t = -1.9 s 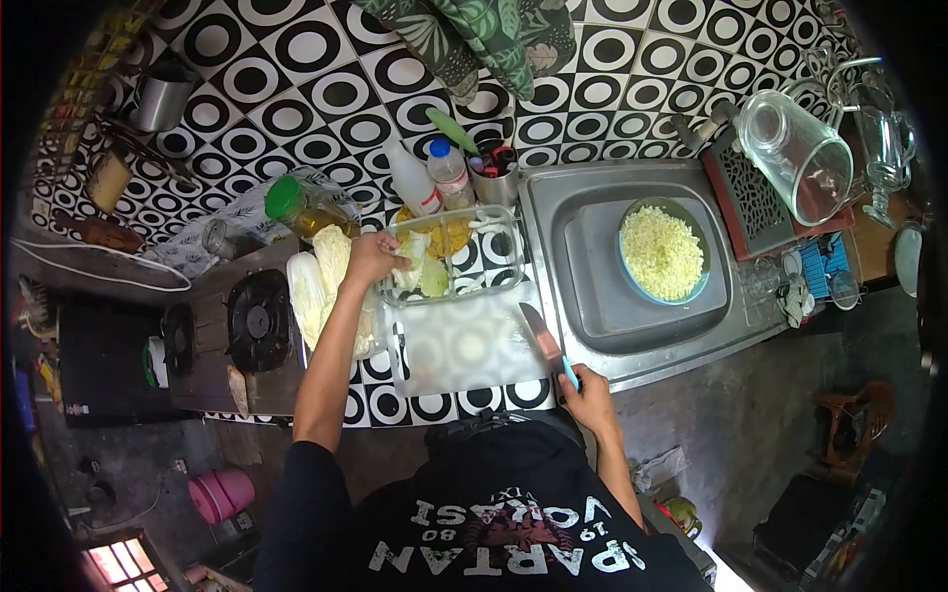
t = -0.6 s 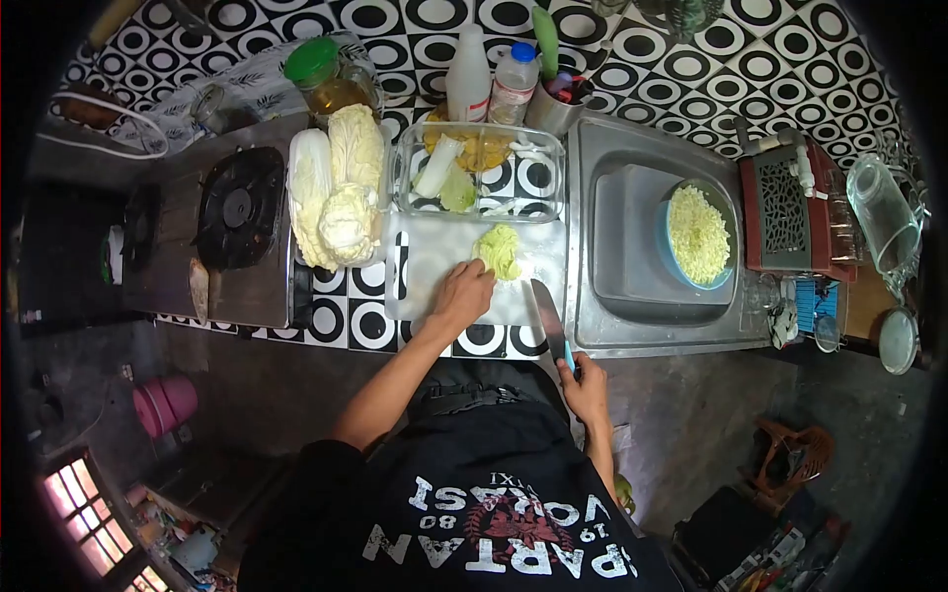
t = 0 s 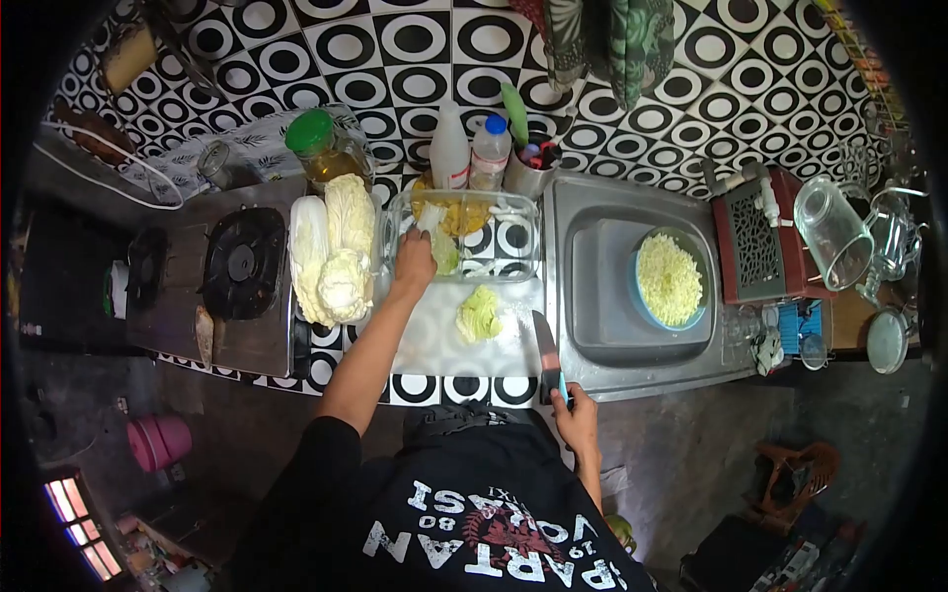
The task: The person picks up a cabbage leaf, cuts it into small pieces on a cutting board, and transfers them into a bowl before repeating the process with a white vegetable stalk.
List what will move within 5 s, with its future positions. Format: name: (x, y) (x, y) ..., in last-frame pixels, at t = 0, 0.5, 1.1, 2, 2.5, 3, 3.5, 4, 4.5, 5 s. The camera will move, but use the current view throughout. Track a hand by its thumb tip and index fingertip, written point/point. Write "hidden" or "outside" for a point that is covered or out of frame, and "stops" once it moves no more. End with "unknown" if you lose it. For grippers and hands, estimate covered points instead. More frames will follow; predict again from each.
kitchen knife with blue handle: (550, 355) (464, 273) (443, 257) (492, 257) (566, 306) (565, 321) (556, 322) (532, 319) (533, 324) (541, 325)
white cabbage stalk: (430, 219) (427, 241) (425, 253) (418, 240) (515, 266) (511, 268) (515, 268) (500, 270) stops
left hand: (426, 251)/(424, 237) (424, 243)/(422, 235) (423, 255)/(422, 246) (415, 244)/(410, 227) (497, 279)/(509, 269) (496, 284)/(492, 284) (500, 265)/(490, 264) (428, 242)/(423, 232) (428, 230)/(425, 221) (431, 244)/(439, 239)
right hand: (555, 391)/(559, 391) (485, 292)/(481, 274) (474, 285)/(464, 270) (497, 279)/(498, 259) (563, 334)/(570, 320) (558, 354)/(564, 341) (553, 353)/(559, 338) (535, 354)/(542, 338) (537, 356)/(546, 340) (543, 363)/(549, 347)

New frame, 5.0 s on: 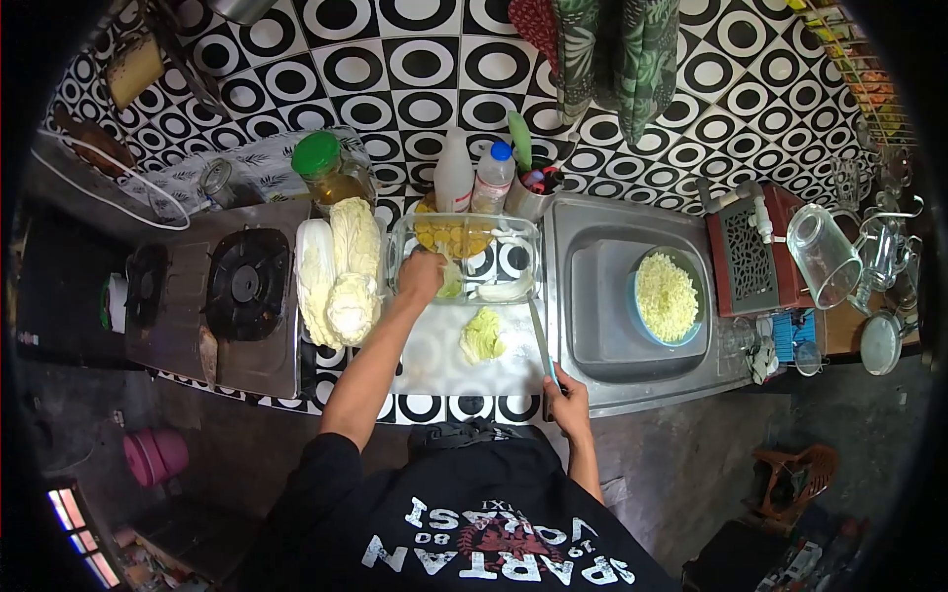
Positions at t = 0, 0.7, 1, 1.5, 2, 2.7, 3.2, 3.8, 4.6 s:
kitchen knife with blue handle: (544, 345) (550, 345) (556, 347) (555, 345) (563, 348) (561, 350) (559, 350) (561, 352) (552, 389)
green cabbage leaf: (449, 280) (445, 271) (446, 271) (447, 270) (448, 270) (425, 252) (418, 252) (420, 219) (501, 255)
left hand: (434, 267)/(442, 261) (428, 253)/(428, 249) (482, 248)/(476, 243) (437, 268)/(424, 256) (442, 262)/(432, 261) (424, 231)/(421, 227) (420, 234)/(415, 228) (432, 227)/(424, 206) (470, 343)/(454, 332)
right hand: (546, 381)/(552, 365) (551, 376)/(556, 361) (557, 376)/(562, 361) (557, 379)/(563, 362) (562, 383)/(566, 371) (560, 385)/(565, 372) (559, 385)/(563, 374) (561, 386)/(564, 373) (564, 418)/(561, 403)

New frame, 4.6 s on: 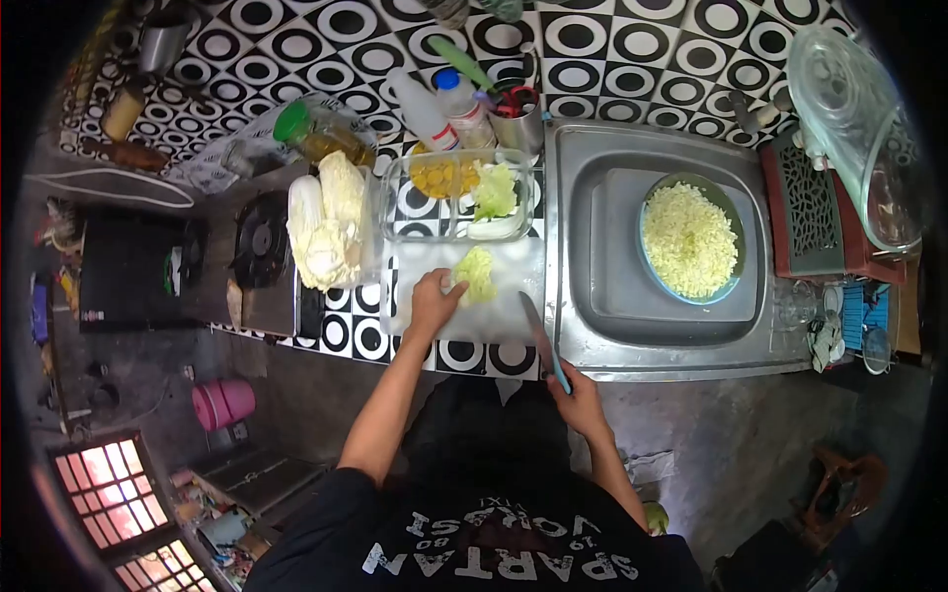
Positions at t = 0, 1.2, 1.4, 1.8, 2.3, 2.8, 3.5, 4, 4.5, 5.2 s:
kitchen knife with blue handle: (542, 342) (528, 385) (532, 360) (510, 355) (512, 363) (521, 364) (521, 362) (522, 368) (473, 313) (503, 326)
pale yellow-green cabbage leaf: (474, 272) (464, 287) (462, 290) (460, 294) (457, 283) (463, 278) (486, 255) (480, 281) stops
left hand: (459, 285)/(444, 274) (395, 281)/(392, 265) (494, 341)/(491, 299) (453, 328)/(435, 331) (437, 295)/(428, 299) (451, 266)/(438, 258) (474, 272)/(467, 262) (445, 292)/(440, 287) (458, 286)/(448, 273) (455, 282)/(449, 279)
right hand: (550, 379)/(554, 360) (506, 420)/(522, 408) (516, 401)/(532, 388) (498, 393)/(510, 385) (498, 399)/(512, 390) (504, 401)/(520, 391) (505, 399)/(521, 389) (507, 403)/(521, 391) (486, 357)/(495, 334) (535, 384)/(526, 342)

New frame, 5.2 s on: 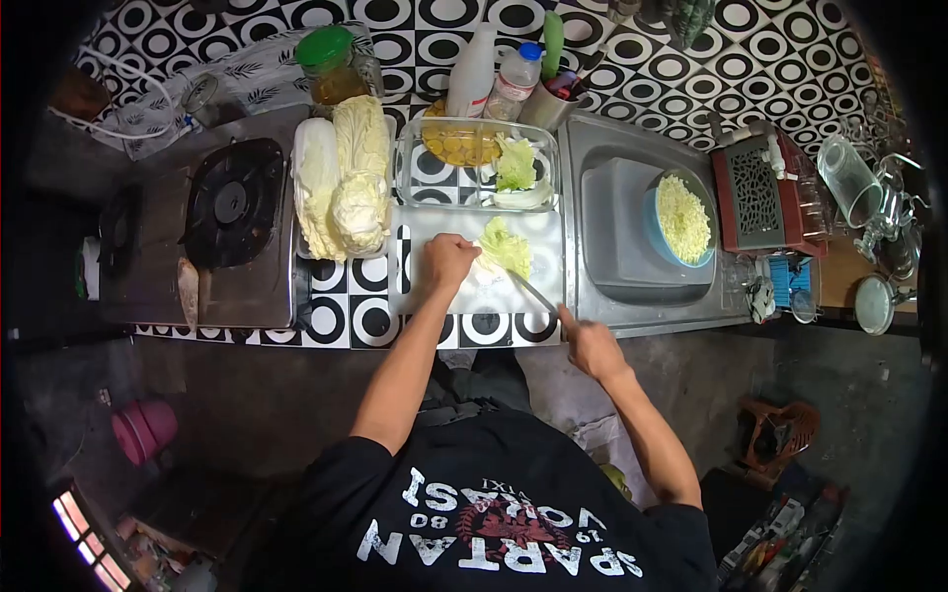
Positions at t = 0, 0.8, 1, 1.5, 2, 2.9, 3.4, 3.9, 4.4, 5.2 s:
kitchen knife with blue handle: (536, 293) (522, 288) (520, 295) (533, 318) (552, 319) (554, 343) (583, 322) (564, 319) (521, 259) (529, 285)
pale yellow-green cabbage leaf: (504, 249) (506, 247) (506, 247) (513, 251) (525, 251) (489, 255) (523, 259) (508, 263) (478, 264) (478, 264)
left hand: (479, 252)/(469, 250) (435, 243)/(427, 247) (438, 271)/(420, 260) (496, 252)/(482, 238) (524, 250)/(510, 241) (460, 266)/(458, 253) (515, 249)/(506, 238) (485, 272)/(476, 254) (515, 272)/(496, 253) (432, 258)/(415, 244)
right hand: (574, 343)/(561, 305) (544, 334)/(542, 304) (537, 341)/(538, 315) (537, 359)/(544, 339) (552, 360)/(560, 342) (548, 382)/(559, 363) (581, 361)/(585, 344) (578, 355)/(580, 334) (562, 299)/(543, 263) (548, 324)/(549, 293)

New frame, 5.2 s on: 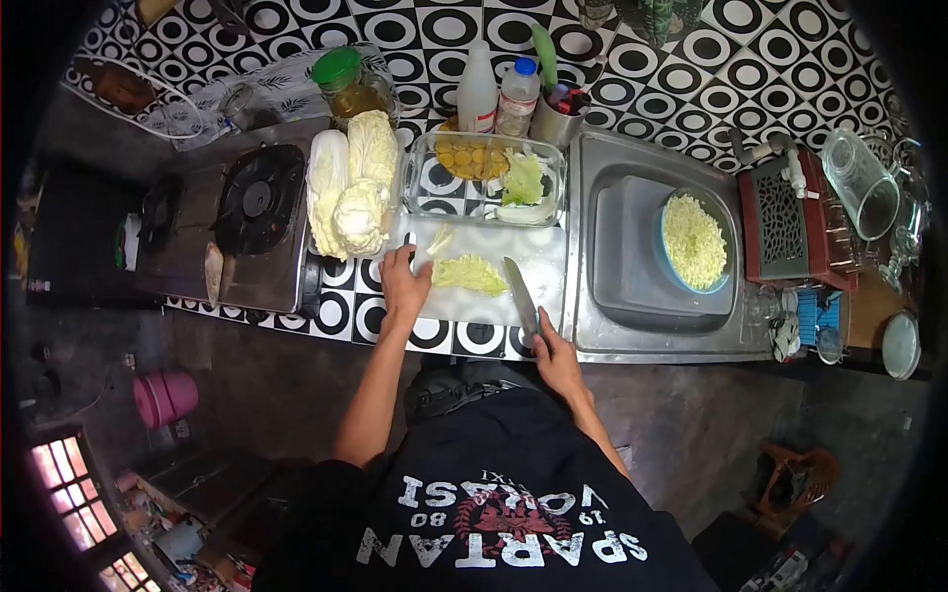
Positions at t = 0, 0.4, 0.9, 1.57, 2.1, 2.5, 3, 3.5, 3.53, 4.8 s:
kitchen knife with blue handle: (523, 299) (493, 280) (493, 278) (483, 268) (485, 270) (527, 288) (511, 289) (487, 285) (486, 284) (482, 273)
left hand: (431, 264)/(416, 250) (485, 283)/(478, 264) (488, 286)/(478, 265) (486, 287)/(476, 267) (486, 287)/(476, 268) (485, 289)/(475, 268) (475, 287)/(466, 270) stops
right hand: (538, 339)/(543, 308) (519, 339)/(511, 290) (525, 331)/(507, 286) (508, 323)/(497, 273) (513, 329)/(504, 279) (534, 344)/(543, 302) (521, 335)/(526, 315) (510, 343)/(505, 303) (510, 342)/(505, 302) (509, 333)/(501, 290)

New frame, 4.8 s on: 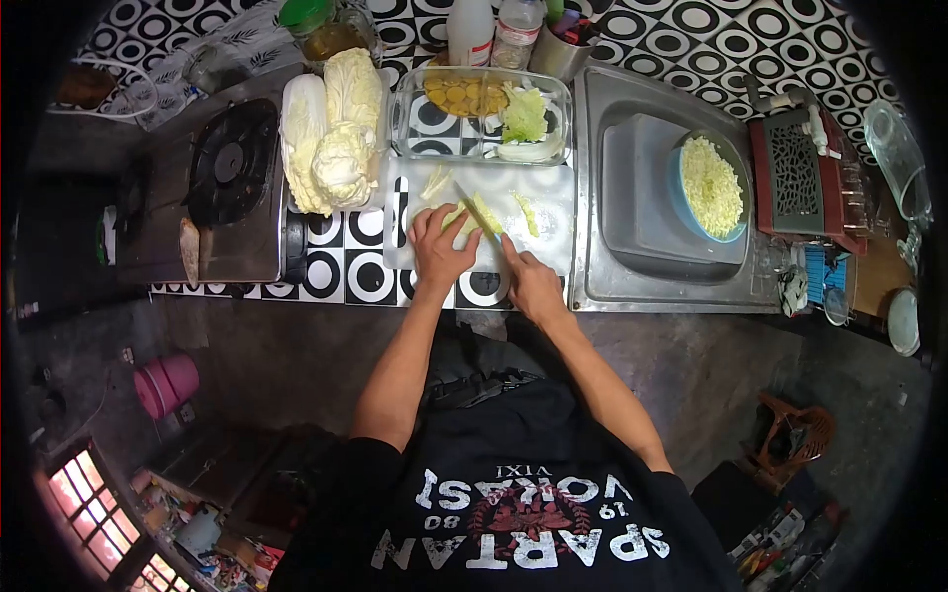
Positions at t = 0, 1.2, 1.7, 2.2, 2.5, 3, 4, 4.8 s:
kitchen knife with blue handle: (484, 218) (497, 251) (504, 259) (479, 233) (472, 226) (467, 222) (501, 246) (556, 245)
pale yellow-green cabbage leaf: (459, 216) (462, 216) (461, 216) (445, 215) (445, 215) (445, 215) (448, 220) (511, 214)
left hand: (476, 233)/(468, 214) (455, 213)/(449, 202) (448, 210)/(442, 203) (458, 227)/(450, 207) (460, 228)/(450, 211) (460, 229)/(450, 211) (437, 227)/(419, 207) (497, 201)/(495, 198)
right hand: (516, 282)/(506, 236) (530, 312)/(522, 272) (538, 321)/(531, 280) (512, 299)/(502, 249) (507, 291)/(497, 242) (502, 283)/(491, 235) (521, 310)/(523, 269) (559, 293)/(570, 265)

